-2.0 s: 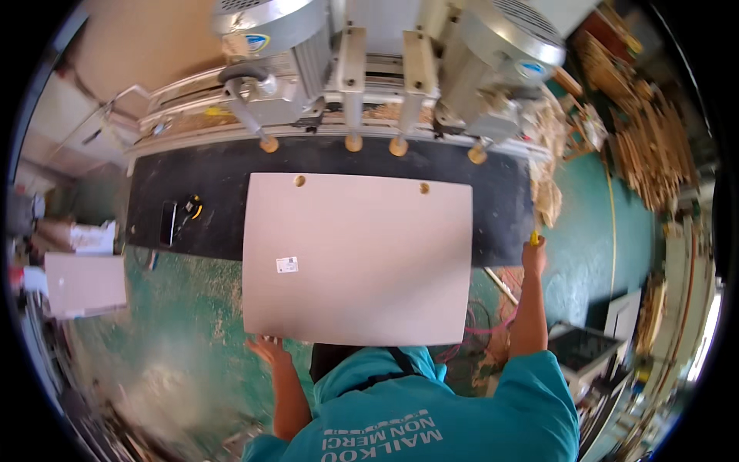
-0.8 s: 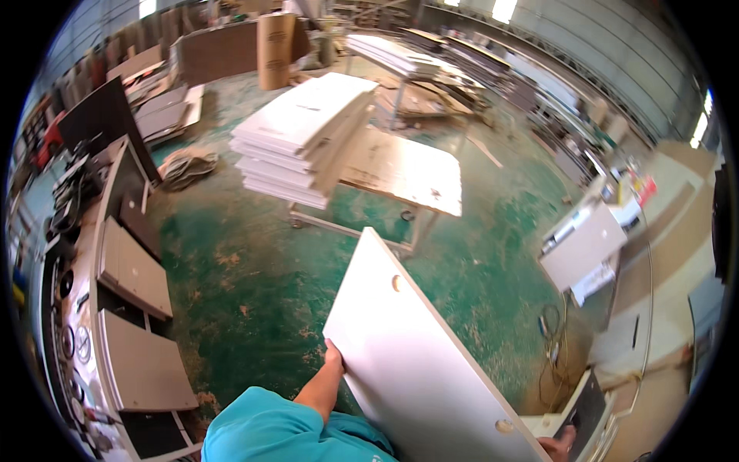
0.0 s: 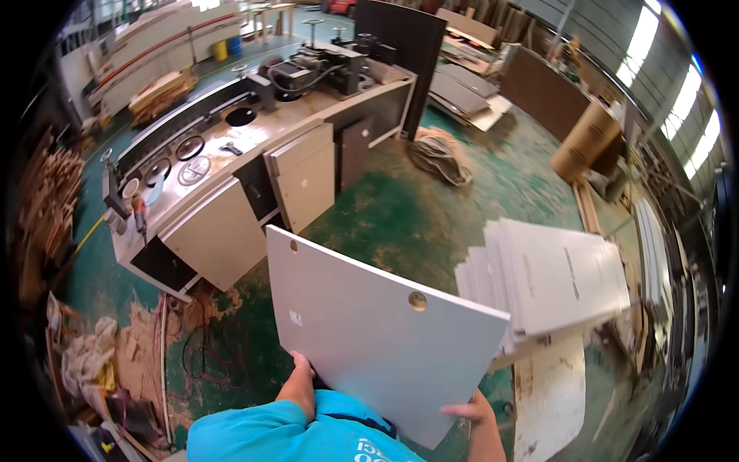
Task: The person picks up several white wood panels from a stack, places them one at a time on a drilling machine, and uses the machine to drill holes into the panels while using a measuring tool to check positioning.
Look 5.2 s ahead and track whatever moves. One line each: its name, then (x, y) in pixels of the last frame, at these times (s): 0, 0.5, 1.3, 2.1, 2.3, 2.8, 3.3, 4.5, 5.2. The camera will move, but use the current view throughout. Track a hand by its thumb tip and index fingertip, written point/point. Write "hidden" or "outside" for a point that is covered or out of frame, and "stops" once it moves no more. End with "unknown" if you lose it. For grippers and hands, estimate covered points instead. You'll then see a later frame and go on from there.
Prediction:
white panel with two drilled holes: (375, 335) (305, 247) (322, 177) (320, 182) (316, 176) stops
left hand: (297, 346)/(313, 346) (333, 273)/(346, 269) (310, 191)/(302, 198) (301, 198)/(298, 202) (303, 188)/(298, 192) (295, 167)/(295, 165) (314, 72)/(309, 67) (339, 358)/(336, 387) (488, 267)/(491, 272)
right hand: (442, 411)/(444, 387) (343, 232)/(320, 214) (341, 180)/(322, 182) (316, 179)/(313, 180) (319, 172)/(316, 173) (374, 167)/(371, 171) (390, 173)/(389, 176) (311, 370)/(326, 372) (449, 336)/(443, 337)

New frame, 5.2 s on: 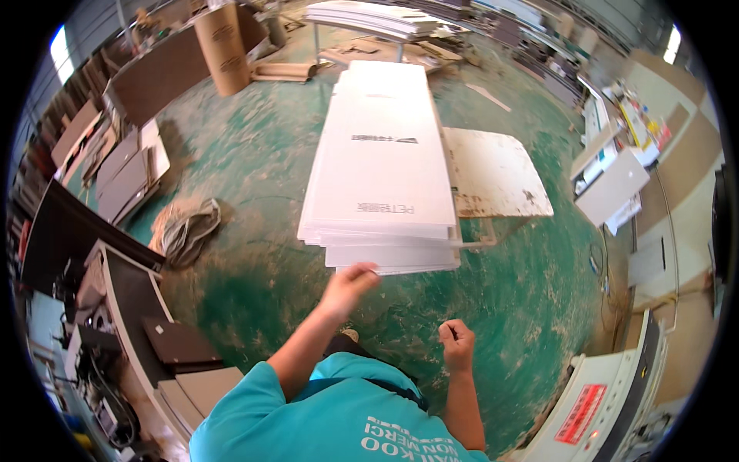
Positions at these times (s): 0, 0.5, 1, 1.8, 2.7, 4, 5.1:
long white panel with printed film: (385, 144) (388, 139) (401, 142) (416, 180) (486, 360) (566, 458) (602, 439)
left hand: (373, 275)/(376, 268) (326, 218)/(322, 209) (369, 248)/(359, 225) (372, 272)/(361, 269) (444, 301)/(460, 293) (601, 409)/(603, 406) unknown
right hand: (443, 326)/(442, 331) (429, 307)/(430, 302) (434, 232)/(451, 211) (485, 250)/(510, 250) outside outside outside

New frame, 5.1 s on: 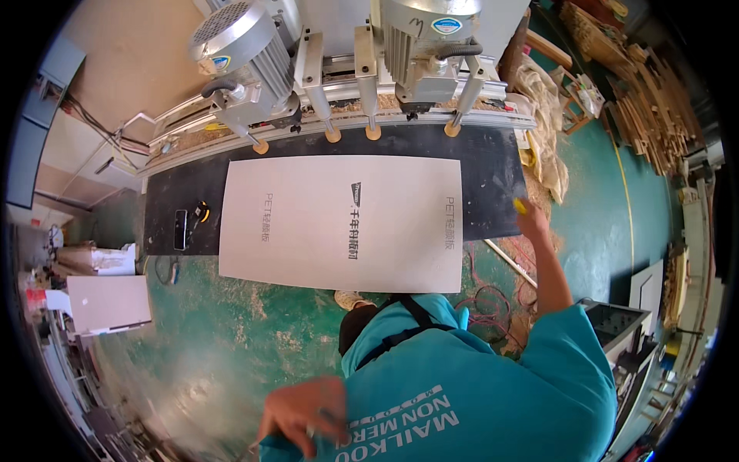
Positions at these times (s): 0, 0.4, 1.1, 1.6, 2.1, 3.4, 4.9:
long white panel with printed film: (344, 223) (344, 223) (344, 223) (344, 223) (344, 223) (369, 219) (353, 225)
yellow air blow gun with pink hose: (521, 207) (497, 295) (504, 357) (473, 394) (534, 329) (417, 230) (303, 332)
left hand: (324, 449)/(343, 435) (174, 431)/(186, 438) (312, 371)/(311, 364) (302, 369)/(306, 352) (291, 356)/(292, 339) (253, 258)/(259, 258) (310, 340)/(308, 334)
right hand: (516, 218)/(520, 200) (491, 300)/(496, 298) (490, 367)/(498, 355) (472, 401)/(475, 392) (526, 333)/(533, 326) (413, 246)/(430, 241) (462, 357)/(463, 348)

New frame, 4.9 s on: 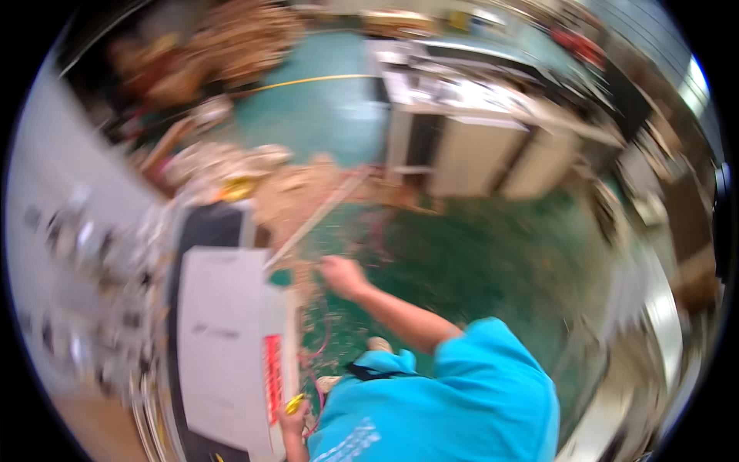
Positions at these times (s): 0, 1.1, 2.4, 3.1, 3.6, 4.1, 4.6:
yellow air blow gun with pink hose: (294, 404) (254, 452) (242, 398) outside outside outside outside
small flat scraper blade: hidden (85, 220) (194, 258) (194, 421) (189, 411) (195, 416) (227, 429)
left hand: (306, 401)/(304, 401) (258, 445)/(262, 445) (246, 387)/(249, 389) outside outside outside (358, 458)/(361, 457)
right hand: (320, 265)/(320, 263) (94, 227)/(89, 223) (195, 255)/(196, 255) (193, 417)/(194, 416) (190, 411)/(190, 411) (204, 416)/(204, 416) (240, 432)/(241, 431)

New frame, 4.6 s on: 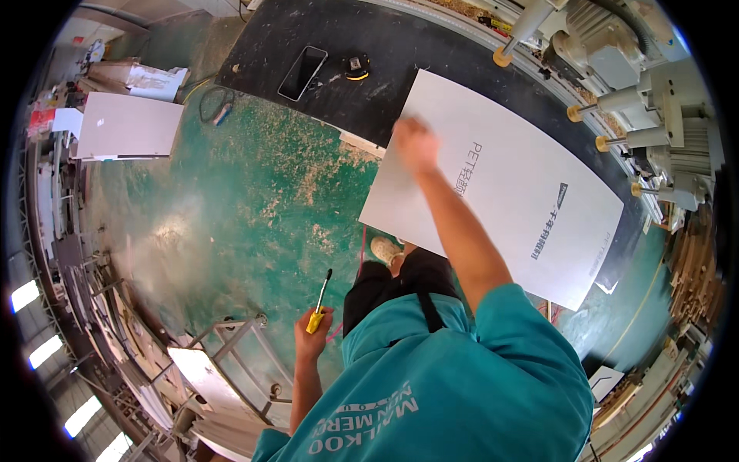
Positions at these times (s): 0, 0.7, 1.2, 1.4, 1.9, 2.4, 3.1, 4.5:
yellow air blow gun with pink hose: (314, 322) (340, 319) (455, 313) (473, 322) (465, 277) (495, 243) (454, 310) (265, 150)
small flat scraper blade: (403, 119) (517, 214) (618, 200) (615, 194) (612, 195) (612, 214) (584, 289) hidden
left hand: (329, 314)/(328, 312) (357, 323)/(350, 327) (468, 317)/(455, 322) (488, 323)/(474, 328) (475, 274)/(470, 281) (506, 248)/(496, 252) (462, 319)/(452, 307) (279, 160)/(274, 160)
right hand: (396, 141)/(396, 140) (521, 223)/(522, 217) (617, 208)/(617, 206) (616, 201)/(615, 199) (615, 206)/(613, 205) (614, 225)/(611, 221) (581, 296)/(583, 293) (309, 163)/(312, 156)

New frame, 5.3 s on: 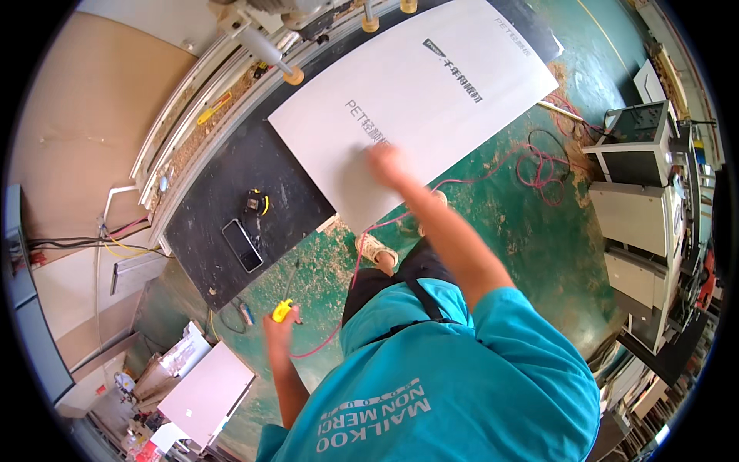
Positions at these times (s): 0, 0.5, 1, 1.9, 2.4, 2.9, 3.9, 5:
long white panel with printed film: (413, 102) (413, 102) (413, 102) (413, 102) (414, 99) (415, 94) (422, 17) (420, 124)
yellow air blow gun with pink hose: (282, 311) (362, 278) (379, 235) (396, 182) (550, 182) (595, 119) (562, 123) (524, 145)
small flat scraper blade: hidden (543, 89) (409, 7) hidden hidden hidden hidden hidden
left hand: (295, 309)/(296, 317) (376, 276)/(367, 285) (396, 236)/(375, 237) (387, 230)/(390, 183) (339, 182)/(324, 173) (439, 153)/(447, 128) outside (401, 39)/(383, 59)
right hand: (374, 162)/(370, 157) (541, 94)/(540, 92) (417, 11)/(415, 10) (387, 212)/(384, 160) (548, 195)/(553, 196) (584, 132)/(582, 136) (555, 123)/(553, 129) (520, 133)/(517, 135)

